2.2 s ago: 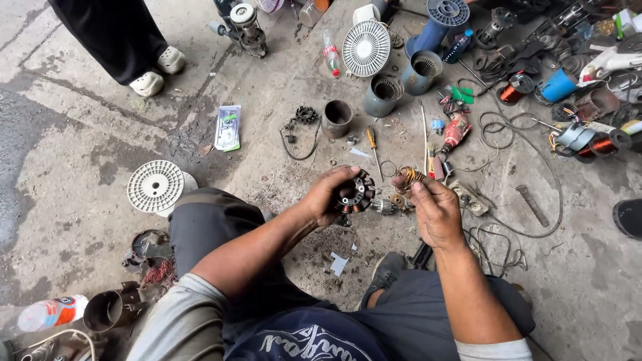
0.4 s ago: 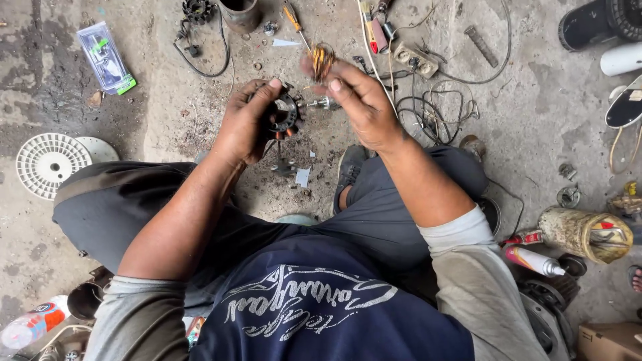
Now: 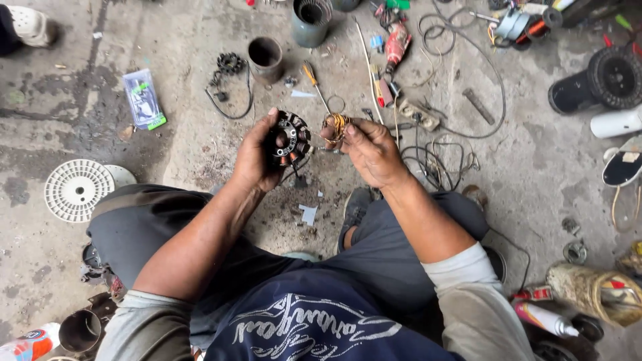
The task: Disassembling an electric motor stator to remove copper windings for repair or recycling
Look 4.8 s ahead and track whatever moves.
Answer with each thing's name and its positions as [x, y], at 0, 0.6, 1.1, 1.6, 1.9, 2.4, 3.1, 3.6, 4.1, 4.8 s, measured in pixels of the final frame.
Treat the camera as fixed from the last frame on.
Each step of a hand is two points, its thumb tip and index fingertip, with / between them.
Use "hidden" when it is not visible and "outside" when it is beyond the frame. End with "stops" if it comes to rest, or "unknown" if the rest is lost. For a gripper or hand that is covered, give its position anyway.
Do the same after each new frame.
black ring stator with copper windings: [288, 139] [292, 156] [296, 160] [279, 148] [299, 169] [302, 171] [291, 165] [308, 143] [322, 155] [342, 161]
small coil of copper wire: [335, 128] [346, 153] [312, 134] [326, 120] [330, 116] [347, 119] [317, 180] [327, 128] [333, 134] [349, 147]
white plastic spool: [85, 190] [85, 190] [85, 190] [85, 190] [85, 190] [85, 190] [85, 190] [85, 190] [85, 190] [91, 172]
left hand: [272, 109]/[279, 121] [295, 126]/[292, 137] [295, 136]/[294, 149] [258, 112]/[273, 124] [305, 148]/[302, 151] [307, 148]/[308, 150] [284, 133]/[288, 147] [296, 123]/[298, 121] [275, 149]/[270, 126] [95, 188]/[86, 193]
right hand: [350, 128]/[336, 119] [357, 145]/[345, 159] [326, 154]/[318, 149] [318, 152]/[314, 124] [338, 138]/[327, 132] [356, 122]/[345, 120] [330, 181]/[325, 183] [324, 142]/[322, 130] [330, 145]/[329, 135] [351, 151]/[349, 149]

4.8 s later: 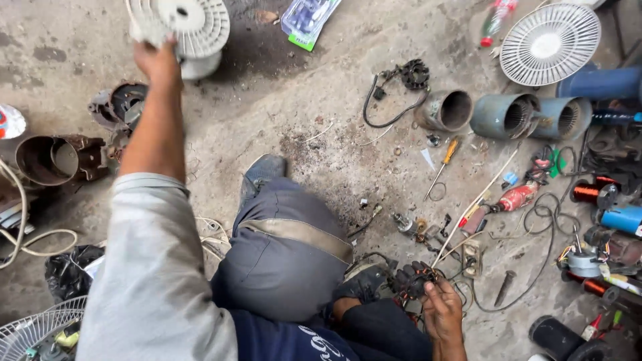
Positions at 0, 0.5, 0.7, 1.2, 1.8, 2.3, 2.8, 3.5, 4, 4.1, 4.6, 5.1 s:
black ring stator with copper windings: [412, 281] [408, 264] [408, 269] [408, 270] [439, 279] [492, 315] [448, 288] [459, 286] [448, 320] [455, 311] [448, 314] [451, 264]
small coil of copper wire: [431, 280] [427, 262] [425, 270] [427, 267] [462, 290] [519, 318] [505, 312] [523, 308] [516, 333] outside outside [511, 292]
white plastic spool: [185, 28] [191, 20] [174, 11] outside outside stops
left hand: [170, 44]/[155, 36] [186, 43]/[190, 42] unknown
right hand: [430, 287]/[428, 278] [425, 271]/[424, 264] [425, 273]/[422, 264] [427, 273]/[422, 268] [456, 296]/[451, 286] [500, 322]/[506, 309] [493, 324]/[489, 306] [519, 329]/[503, 303] [525, 345]/[521, 332] outside outside [483, 309]/[497, 287]

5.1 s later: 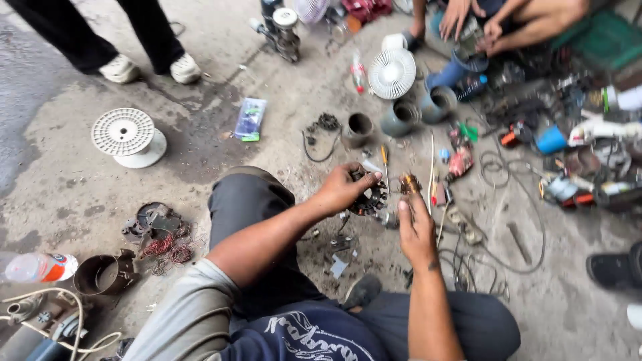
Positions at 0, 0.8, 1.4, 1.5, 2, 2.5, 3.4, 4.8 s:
black ring stator with copper windings: [367, 193] [362, 199] [363, 199] [364, 201] [362, 191] [358, 183] [369, 198] [370, 209]
small coil of copper wire: [409, 185] [407, 218] [385, 236] [385, 221] [392, 182] [389, 194] [397, 201] [439, 188]
left hand: [374, 173]/[365, 183] [372, 175]/[365, 187] [376, 187]/[370, 192] [375, 182]/[373, 191] [367, 170]/[361, 182] [362, 165]/[362, 172] [371, 178]/[373, 182] [381, 190]/[377, 196]
right hand: [401, 208]/[402, 189] [421, 220]/[412, 213] [393, 239]/[386, 235] [384, 231]/[387, 218] [377, 207]/[387, 191] [373, 215]/[382, 203] [405, 215]/[393, 203] [434, 201]/[430, 189]

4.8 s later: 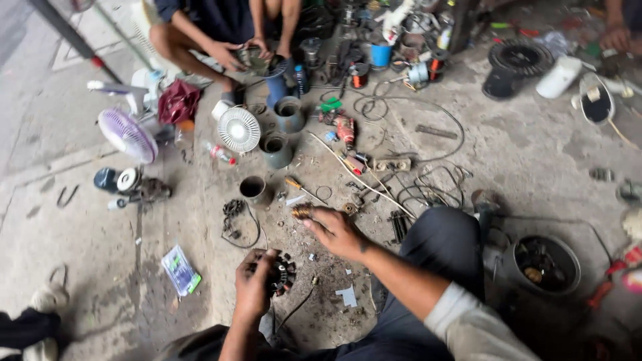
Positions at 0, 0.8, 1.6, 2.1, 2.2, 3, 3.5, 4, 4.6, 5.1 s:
black ring stator with copper windings: [277, 274] [254, 283] [267, 268] [254, 267] [251, 267] [249, 272] [245, 272] [257, 269] [249, 277] [257, 264]
small coil of copper wire: [302, 212] [313, 298] [308, 245] [277, 224] [271, 224] [294, 286] [281, 269] [291, 260] [299, 242] [274, 228]
left hand: [269, 253]/[274, 258] [244, 259]/[250, 268] [266, 249]/[267, 258] [247, 249]/[247, 252] [246, 250]/[246, 249] [245, 250]/[247, 255] [245, 246]/[246, 250] [259, 256]/[255, 254] [253, 258]/[257, 257] [249, 242]/[251, 246]
right hand: [308, 224]/[297, 219] [321, 293]/[334, 288] [315, 248]/[308, 252] [297, 234]/[272, 221] [287, 241]/[273, 225] [300, 274]/[295, 285] [289, 272]/[288, 288] [291, 268]/[298, 263] [302, 248]/[299, 247] [283, 247]/[268, 230]

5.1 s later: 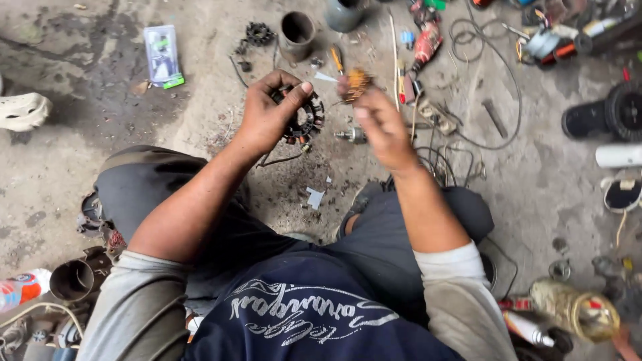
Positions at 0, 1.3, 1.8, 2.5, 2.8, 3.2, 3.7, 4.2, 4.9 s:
black ring stator with copper windings: [298, 112] [295, 113] [299, 120] [289, 118] [295, 120] [295, 127] [294, 126] [305, 118] [296, 122]
small coil of copper wire: [356, 85] [360, 129] [329, 128] [358, 127] [380, 94] [334, 152] [357, 130] [327, 136] [355, 126]
left hand: [306, 83]/[300, 89] [296, 88]/[291, 94] [310, 99]/[301, 101] [291, 88]/[284, 96] [306, 95]/[294, 99] [312, 115]/[302, 111] [309, 109]/[304, 109] [319, 113]/[306, 109] [311, 104]/[302, 109]
right hand: [354, 113]/[346, 84] [364, 132]/[361, 137] [329, 138]/[332, 130] [359, 133]/[360, 143] [385, 128]/[365, 109] [334, 145]/[343, 158] [359, 131]/[354, 133] [328, 145]/[327, 142] [358, 127]/[353, 127]

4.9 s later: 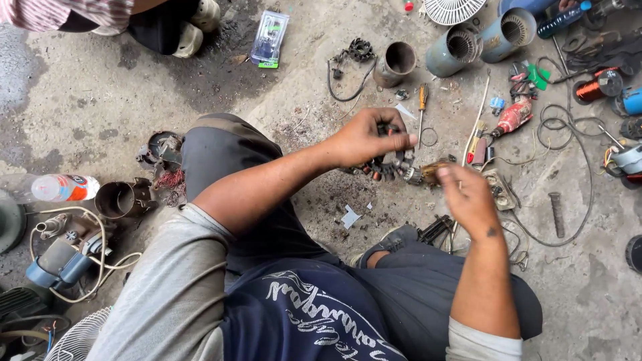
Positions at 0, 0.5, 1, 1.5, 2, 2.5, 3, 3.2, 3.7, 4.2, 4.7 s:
black ring stator with copper windings: [388, 150] [393, 148] [388, 158] [386, 154] [380, 137] [392, 143] [390, 159] [397, 166] [394, 168] [386, 172] [388, 173]
small coil of copper wire: [435, 173] [421, 148] [419, 167] [432, 168] [392, 208] [398, 170] [408, 181] [415, 191] stops
left hand: [412, 140]/[398, 141] [413, 142]/[400, 132] [408, 155]/[398, 146] [401, 132]/[392, 135] [398, 121]/[386, 126] [410, 146]/[395, 137] [407, 161]/[396, 151] [370, 144]/[366, 121] [59, 239]/[38, 241] [44, 256]/outside [48, 256]/[5, 271]
right hand: [439, 176]/[432, 173] [421, 174]/[425, 163] [403, 177]/[416, 178] [426, 173]/[430, 184] [406, 205]/[402, 205] [394, 179]/[399, 182] [405, 190]/[408, 184] [418, 185]/[416, 184] [415, 188]/[412, 186] [408, 191]/[406, 187] [410, 193]/[408, 186]

